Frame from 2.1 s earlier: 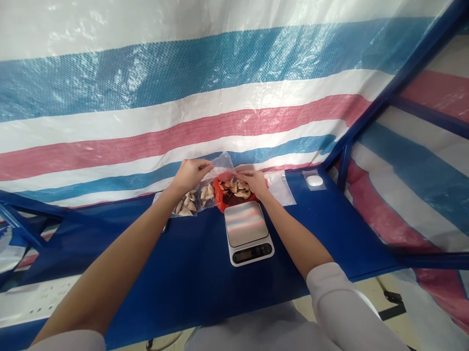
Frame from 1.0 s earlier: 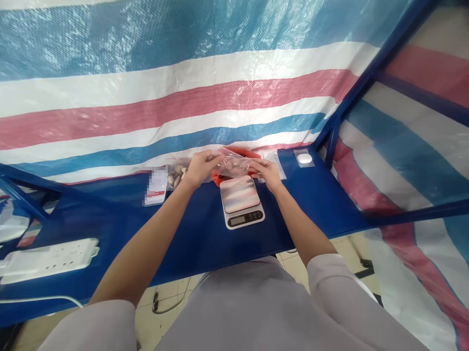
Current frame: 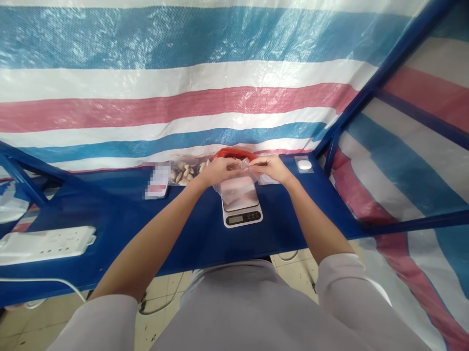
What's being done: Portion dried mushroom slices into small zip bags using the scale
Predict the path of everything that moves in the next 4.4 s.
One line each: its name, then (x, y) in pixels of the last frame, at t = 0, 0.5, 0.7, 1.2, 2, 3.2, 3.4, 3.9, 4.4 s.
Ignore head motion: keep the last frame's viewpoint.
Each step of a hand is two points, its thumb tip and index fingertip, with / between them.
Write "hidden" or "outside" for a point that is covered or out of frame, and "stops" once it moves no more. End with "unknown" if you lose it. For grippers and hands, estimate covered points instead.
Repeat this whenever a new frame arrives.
empty clear zip bag: (238, 181) (251, 173) (259, 174) (275, 168) (271, 165) (268, 168) stops
left hand: (246, 172)/(239, 175) (251, 166)/(249, 168) (258, 165)/(255, 167) (266, 172)/(267, 168) (275, 183)/(275, 180) (276, 189)/(272, 179) (276, 187)/(273, 179) (251, 182)/(251, 176) (212, 194)/(213, 186)
right hand: (249, 168)/(248, 167) (266, 165)/(265, 163) (271, 162)/(269, 163) (284, 153)/(285, 154) (273, 151)/(273, 153) (266, 167)/(261, 163) (267, 167)/(263, 163) (273, 181)/(268, 176) (262, 192)/(259, 184)

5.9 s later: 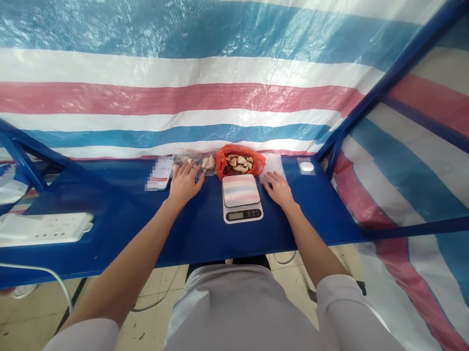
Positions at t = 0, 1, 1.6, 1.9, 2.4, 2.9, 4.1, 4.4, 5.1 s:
clear zip bag of mushroom slices: (188, 161) (189, 165) (189, 164) (190, 163) (192, 164) (204, 171) (225, 183) (229, 183) (229, 181)
left hand: (203, 174)/(203, 165) (197, 179)/(201, 169) (198, 177)/(203, 171) (195, 177)/(202, 170) (189, 173)/(194, 164) (201, 174)/(198, 165) (217, 179)/(217, 173) (232, 181)/(231, 178) (230, 178)/(229, 176)
right hand: (265, 182)/(262, 176) (263, 183)/(260, 178) (263, 183)/(261, 178) (263, 183)/(261, 178) (264, 183)/(261, 177) (249, 178)/(243, 169) (233, 170)/(233, 166) (231, 166)/(232, 164) (234, 172)/(235, 168)

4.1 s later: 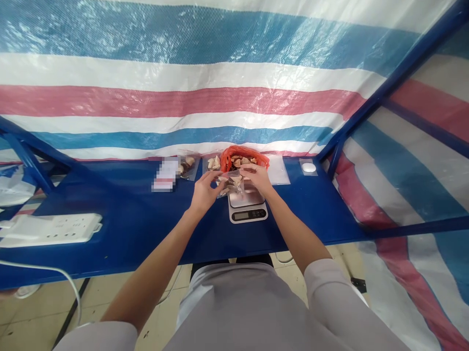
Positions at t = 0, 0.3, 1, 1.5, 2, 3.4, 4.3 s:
left hand: (224, 180)/(224, 174) (238, 182)/(236, 179) (235, 179)/(234, 177) (239, 175)/(238, 177) (238, 174)/(235, 180) (232, 174)/(227, 180) (232, 173)/(225, 178)
right hand: (239, 171)/(239, 167) (237, 168)/(238, 165) (240, 173)/(241, 169) (240, 167)/(239, 166) (241, 165)/(238, 168) (240, 173)/(242, 176) (237, 175)/(236, 175)

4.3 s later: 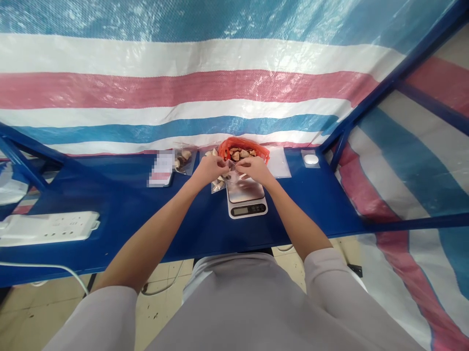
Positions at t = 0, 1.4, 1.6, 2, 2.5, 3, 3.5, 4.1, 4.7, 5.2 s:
clear zip bag of mushroom slices: (226, 177) (229, 163) (229, 156) (235, 150) (235, 143) (239, 138) (238, 137) (240, 137) stops
right hand: (235, 169)/(234, 170) (241, 155)/(238, 155) (248, 148)/(246, 147) (245, 145)/(242, 146) (252, 140)/(249, 144) (254, 138)/(250, 140) (252, 139)/(248, 141) (253, 144)/(249, 144) stops

